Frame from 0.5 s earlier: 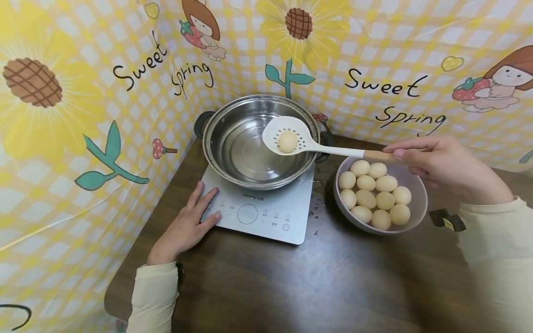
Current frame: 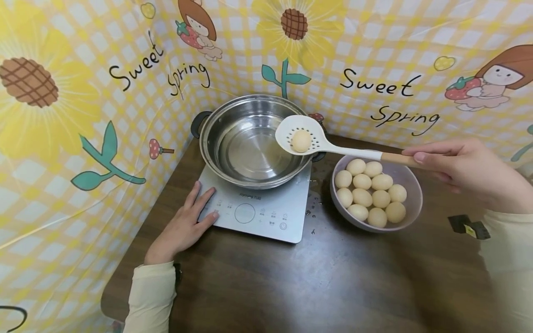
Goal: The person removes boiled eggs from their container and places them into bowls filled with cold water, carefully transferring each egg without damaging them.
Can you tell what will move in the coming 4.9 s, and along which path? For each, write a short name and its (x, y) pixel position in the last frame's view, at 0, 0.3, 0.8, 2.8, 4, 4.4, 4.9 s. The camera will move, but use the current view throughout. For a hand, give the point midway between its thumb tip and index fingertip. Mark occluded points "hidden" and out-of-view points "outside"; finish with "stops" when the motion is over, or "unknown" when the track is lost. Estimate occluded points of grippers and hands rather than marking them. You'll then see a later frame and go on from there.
white slotted spoon with wooden handle: (340, 150) (352, 153) (372, 158) hidden (438, 190) (437, 196) (479, 203)
pale boiled egg: (301, 141) (313, 142) (333, 146) (377, 184) stops
right hand: (397, 154) (414, 158) (438, 170) unknown

